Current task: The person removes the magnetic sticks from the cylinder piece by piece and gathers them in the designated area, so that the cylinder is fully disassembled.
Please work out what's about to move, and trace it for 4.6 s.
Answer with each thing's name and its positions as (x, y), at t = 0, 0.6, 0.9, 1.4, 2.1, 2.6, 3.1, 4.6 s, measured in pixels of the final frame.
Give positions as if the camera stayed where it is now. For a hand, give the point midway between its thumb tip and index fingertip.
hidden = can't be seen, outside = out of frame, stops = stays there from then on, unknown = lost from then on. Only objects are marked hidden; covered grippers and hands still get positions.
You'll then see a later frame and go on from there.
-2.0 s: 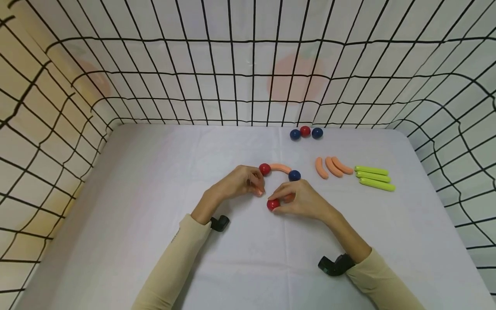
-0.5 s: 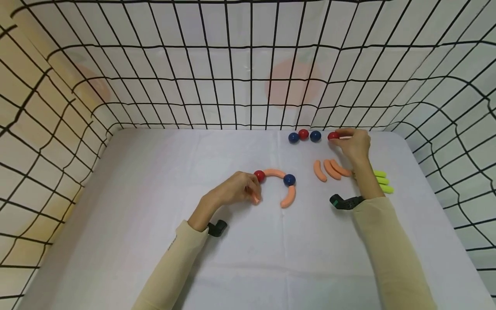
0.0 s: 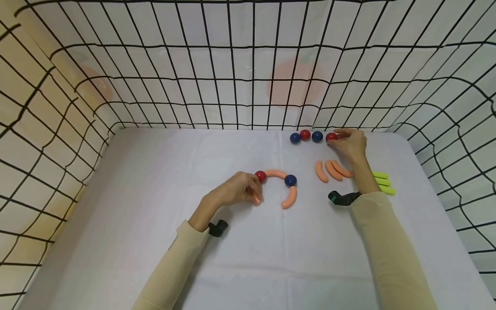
red magnetic ball: (260, 177) (260, 177) (260, 177) (260, 177) (260, 177) (261, 176) (262, 186) (261, 192)
blue magnetic ball: (291, 181) (291, 181) (291, 181) (291, 181) (290, 181) (290, 180) (290, 177) (262, 167)
curved orange magnetic stick: (256, 197) (256, 197) (256, 197) (255, 197) (254, 195) (254, 193) (264, 204) (275, 201)
curved orange magnetic stick: (276, 173) (276, 173) (276, 173) (276, 173) (276, 173) (276, 174) (273, 176) (259, 172)
curved orange magnetic stick: (291, 198) (291, 198) (291, 198) (291, 198) (291, 198) (291, 198) (299, 194) (279, 168)
left hand: (263, 202) (263, 202) (263, 202) (263, 202) (264, 194) (263, 178) (265, 185) (266, 195)
right hand: (334, 137) (334, 137) (335, 137) (336, 140) (294, 174) (292, 179) (293, 175) (280, 201)

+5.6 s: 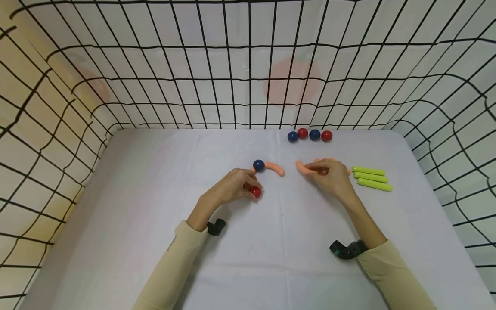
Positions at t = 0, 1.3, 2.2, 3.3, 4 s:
curved orange magnetic stick: (253, 171) hidden (252, 185) stops
left hand: (262, 195) (263, 196) (261, 167) (264, 169) (264, 170)
right hand: (309, 170) (312, 170) (281, 167) stops

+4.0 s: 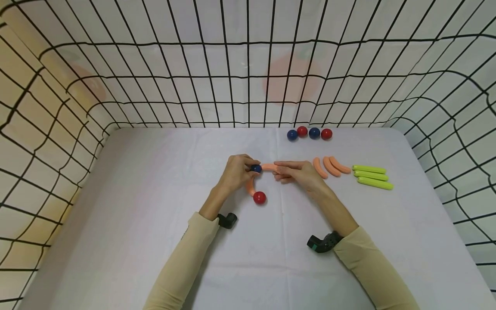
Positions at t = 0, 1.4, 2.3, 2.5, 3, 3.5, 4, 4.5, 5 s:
red magnetic ball: (260, 197) (260, 197) (262, 199) (268, 198) (271, 193) (272, 186) (281, 174) (278, 129) (279, 130)
blue magnetic ball: (256, 168) (255, 169) (251, 171) (249, 173) (250, 172) (248, 174) (242, 175) stops
curved orange magnetic stick: (271, 167) (296, 169) stops
left hand: (263, 169) (262, 170) (257, 172) (256, 174) (261, 184) (259, 191) (255, 192) stops
right hand: (281, 166) (298, 169) (294, 173) (279, 180) (273, 193) (273, 186) (282, 173) (281, 128) (281, 129)

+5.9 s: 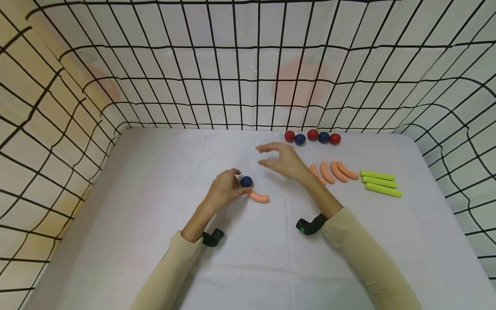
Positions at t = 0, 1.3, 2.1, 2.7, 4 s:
blue magnetic ball: (246, 182) (260, 180) (275, 140) (279, 132) (280, 134)
left hand: (249, 181) (258, 187) stops
right hand: (262, 155) (261, 179) (278, 139) (281, 131) unknown

